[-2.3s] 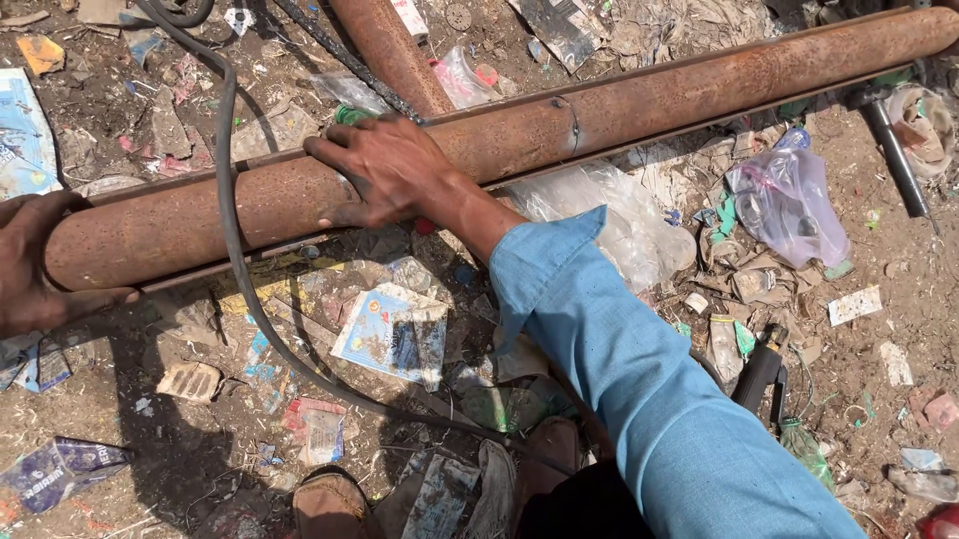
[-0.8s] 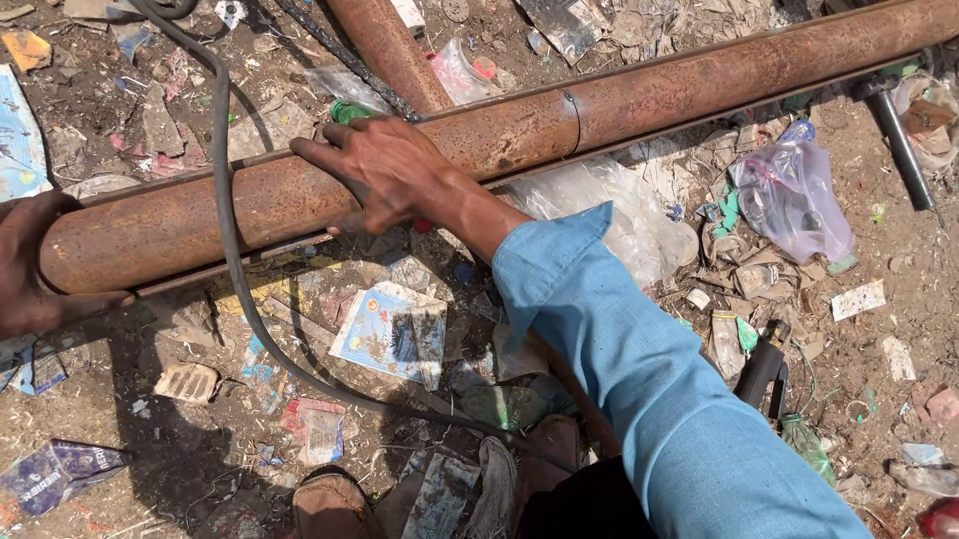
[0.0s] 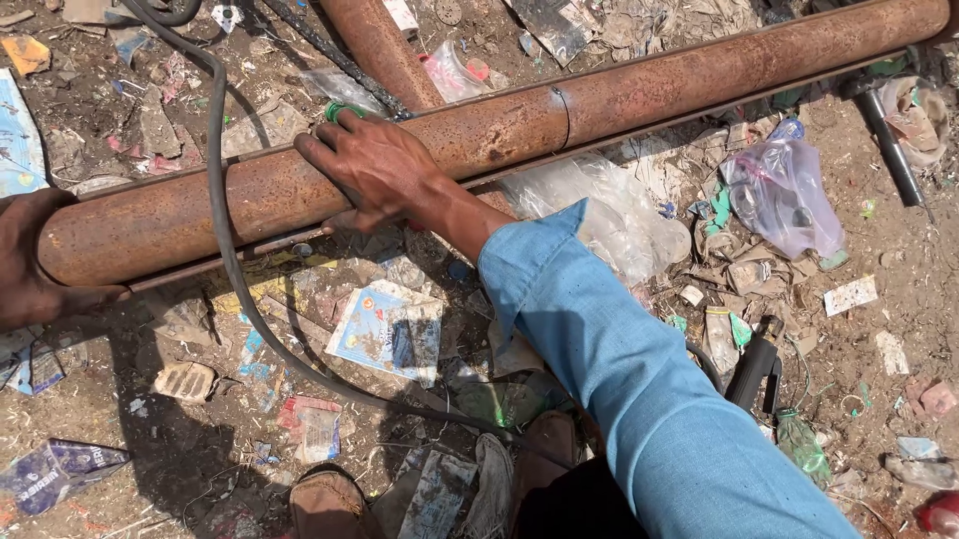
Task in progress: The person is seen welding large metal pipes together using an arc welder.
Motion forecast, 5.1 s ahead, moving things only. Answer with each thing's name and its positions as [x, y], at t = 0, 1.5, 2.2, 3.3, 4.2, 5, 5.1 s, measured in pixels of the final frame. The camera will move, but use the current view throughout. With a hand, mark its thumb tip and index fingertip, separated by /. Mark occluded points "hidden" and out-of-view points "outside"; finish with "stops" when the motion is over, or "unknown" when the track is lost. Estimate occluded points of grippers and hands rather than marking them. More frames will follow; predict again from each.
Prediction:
black electrode holder with cable: [752, 368] [752, 368] [752, 368] [752, 368] [752, 368] [750, 316] [637, 284]
thin welding rod: hidden hidden hidden outside hidden [376, 215] [392, 203]
left hand: [116, 305]/[86, 219] outside outside outside/[790, 499] unknown
right hand: [337, 231]/[307, 139] [531, 97]/[516, 74] [468, 217]/[455, 128] [649, 93]/[588, 100] [772, 380]/[800, 388] [731, 355]/[718, 310] [630, 315]/[639, 295]

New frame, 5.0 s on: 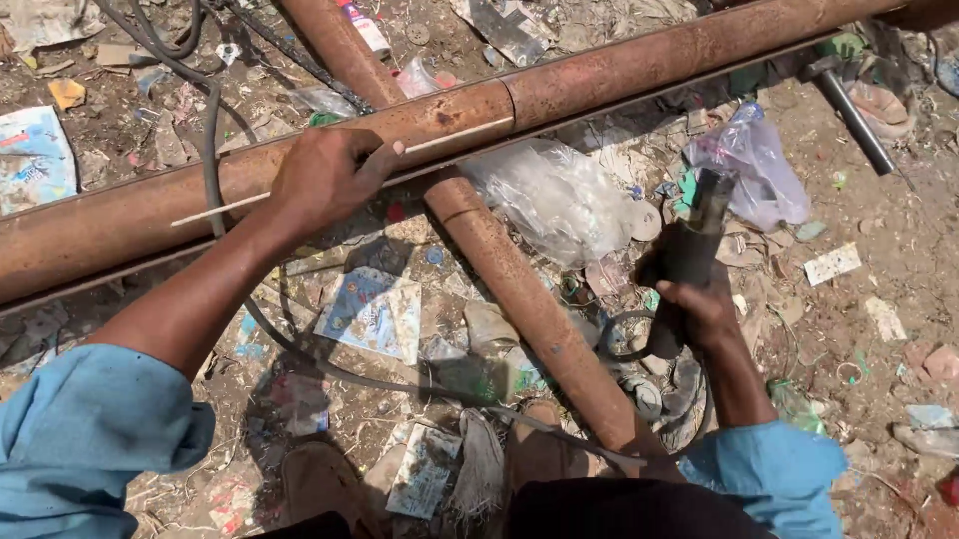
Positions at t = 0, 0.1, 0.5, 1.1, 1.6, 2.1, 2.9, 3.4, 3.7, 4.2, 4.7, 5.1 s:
long rusty steel pipe with a seam: [442, 123] [442, 123] [442, 123] [442, 123] [442, 123] [442, 123] [463, 133] stops
black electrode holder with cable: [691, 255] [585, 233] [564, 211] [582, 226] [671, 225] [780, 148] [742, 252] [789, 210] [771, 210] [785, 216] [792, 219] [780, 219]
thin welding rod: [342, 169] [352, 154] [363, 167] [360, 150] [496, 53] [528, 78] [585, 121] [617, 72] [614, 92] [621, 95] [628, 88] [618, 97]
left hand: [396, 148]/[378, 161] [406, 134]/[389, 149] [423, 147]/[410, 161] [450, 145]/[418, 167] [554, 63]/[540, 70] [488, 93]/[478, 37] [364, 206]/[313, 153] [370, 209]/[320, 158] [370, 212]/[321, 160] [372, 206]/[325, 158] [371, 212]/[340, 144] [375, 209]/[348, 143]
right hand: [671, 285]/[662, 252] [573, 252]/[587, 242] [532, 227]/[558, 227] [551, 234]/[564, 235] [678, 246]/[640, 239] [732, 254]/[824, 128] [733, 345]/[815, 244] [722, 313]/[833, 209] [722, 311]/[822, 213] [733, 317]/[834, 221] [741, 320]/[848, 224] [730, 320]/[836, 226]

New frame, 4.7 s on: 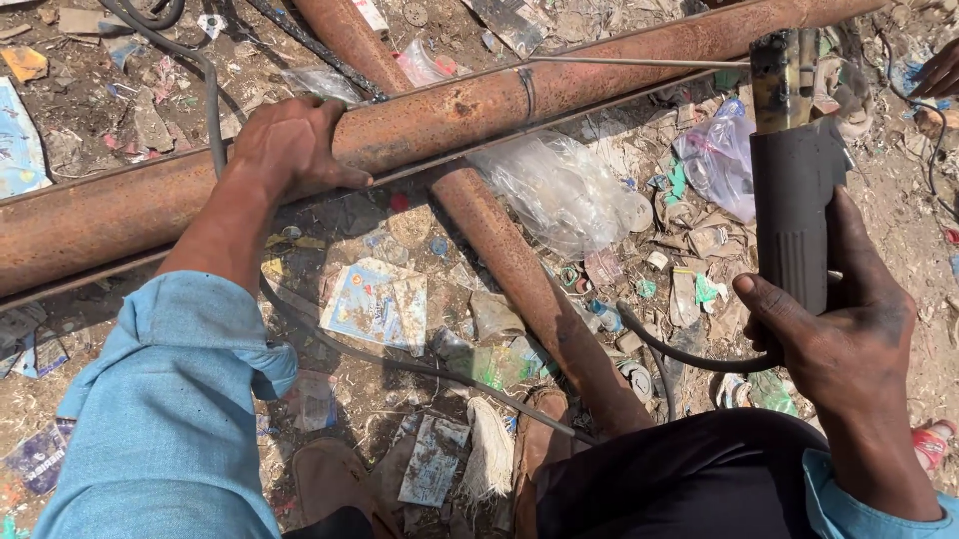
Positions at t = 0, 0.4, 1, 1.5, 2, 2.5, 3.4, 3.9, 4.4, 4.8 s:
black electrode holder with cable: [790, 187] [777, 188] [799, 182] [777, 187] [801, 182] [777, 190] [778, 194] [776, 194] [773, 195] [860, 180]
thin welding rod: [640, 61] [627, 71] [643, 57] [625, 71] [643, 53] [627, 74] [625, 73] [625, 76] [624, 78] [753, 8]
right hand: [745, 283]/[843, 190] [734, 283]/[830, 193] [747, 283]/[849, 190] [735, 285]/[827, 193] [745, 286]/[842, 190] [737, 289]/[832, 198] [738, 292]/[833, 199] [735, 292]/[828, 202] [735, 292]/[827, 200] [765, 288]/[886, 201]

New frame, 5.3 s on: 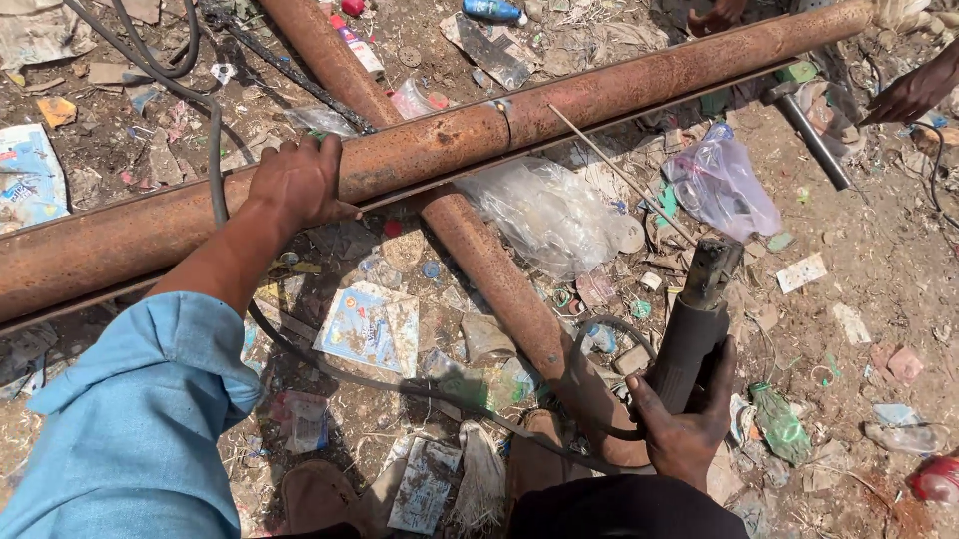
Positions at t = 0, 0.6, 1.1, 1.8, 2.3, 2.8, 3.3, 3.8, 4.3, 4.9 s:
black electrode holder with cable: [691, 331] [663, 315] [660, 314] [674, 324] [657, 317] stops
thin welding rod: [623, 175] [572, 168] [573, 174] [595, 169] [575, 180] stops
right hand: [633, 381]/[726, 337] [612, 368]/[699, 317] [608, 365]/[692, 315] [615, 371]/[700, 324] [606, 367]/[689, 321] [610, 369]/[689, 322] [610, 370]/[689, 328] [609, 369]/[685, 325] [612, 375]/[691, 333] [606, 371]/[684, 327]

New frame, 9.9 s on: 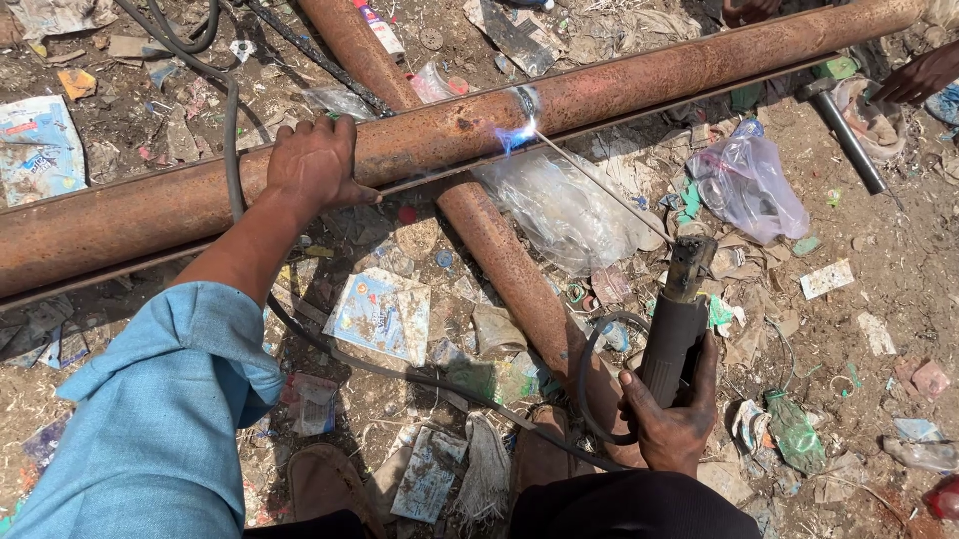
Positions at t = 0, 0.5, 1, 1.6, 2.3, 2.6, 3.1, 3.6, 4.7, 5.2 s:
black electrode holder with cable: [676, 326] [682, 325] [671, 317] [675, 317] [674, 316] [673, 315] [673, 314] [702, 325] [720, 441] [722, 441]
thin welding rod: [604, 187] [613, 180] [603, 174] [605, 178] [604, 179] [603, 180] [603, 181] [645, 171] [792, 400] [789, 399]
right hand: [623, 372]/[705, 332] [625, 372]/[712, 334] [617, 363]/[707, 320] [620, 366]/[705, 323] [621, 366]/[703, 320] [619, 364]/[703, 320] [619, 364]/[701, 320] [648, 367]/[735, 335] [721, 425]/[691, 419] [718, 420]/[691, 417]

